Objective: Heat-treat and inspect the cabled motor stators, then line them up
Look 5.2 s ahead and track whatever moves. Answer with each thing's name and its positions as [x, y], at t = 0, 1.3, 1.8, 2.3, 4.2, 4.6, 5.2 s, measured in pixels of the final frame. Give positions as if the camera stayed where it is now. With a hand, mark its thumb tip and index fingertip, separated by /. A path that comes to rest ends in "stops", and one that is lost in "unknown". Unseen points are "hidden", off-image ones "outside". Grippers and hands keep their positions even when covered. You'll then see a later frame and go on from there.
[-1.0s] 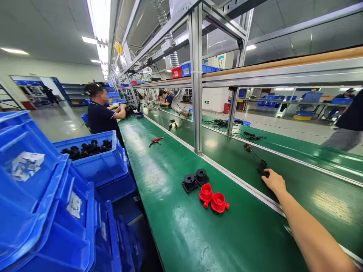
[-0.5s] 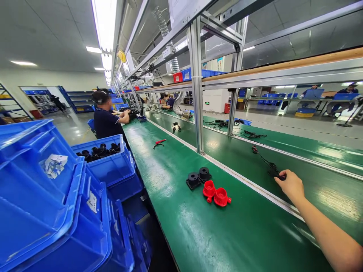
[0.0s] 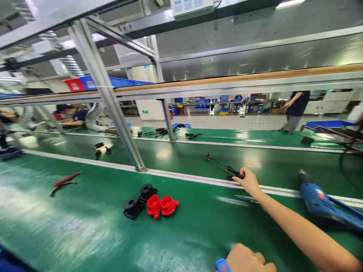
motor stator with black cable: [208, 157] [237, 171] [216, 218] [216, 218] [216, 218] [216, 218] [229, 220]
motor stator with black cable: hidden hidden [222, 228] [221, 228] [217, 243] [216, 238] [221, 231]
right hand: [232, 175]/[242, 176] [232, 176]/[233, 173] unknown

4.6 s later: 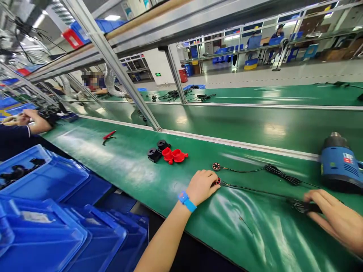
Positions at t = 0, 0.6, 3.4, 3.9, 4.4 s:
motor stator with black cable: [216, 166] [228, 171] [259, 183] stops
motor stator with black cable: [217, 182] [223, 179] [248, 193] stops
left hand: [219, 186]/[216, 182] [226, 185]/[225, 180] unknown

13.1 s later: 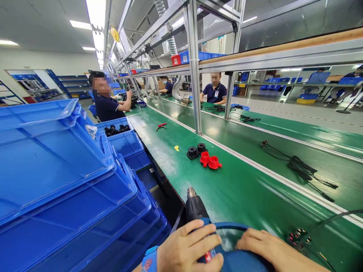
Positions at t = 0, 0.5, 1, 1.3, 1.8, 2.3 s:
blue heat gun: [213, 246] [172, 227] [169, 222] [168, 206] [169, 174] [188, 196]
left hand: [218, 256]/[221, 254] [160, 227]/[175, 218] [159, 219]/[173, 210] [159, 204]/[170, 194] [164, 174]/[168, 163] [181, 195]/[190, 188]

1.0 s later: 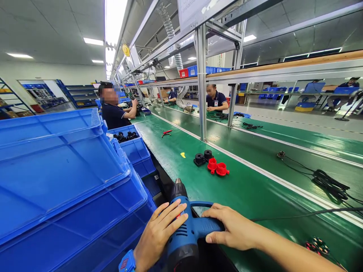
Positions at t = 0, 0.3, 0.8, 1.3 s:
blue heat gun: [184, 228] [181, 212] [179, 180] [202, 202]
left hand: [174, 225]/[188, 216] [172, 210]/[183, 200] [175, 181]/[178, 169] [194, 201]/[203, 194]
right hand: [206, 244]/[200, 221] [199, 226]/[196, 206] [191, 186]/[191, 179] [223, 218]/[216, 198]

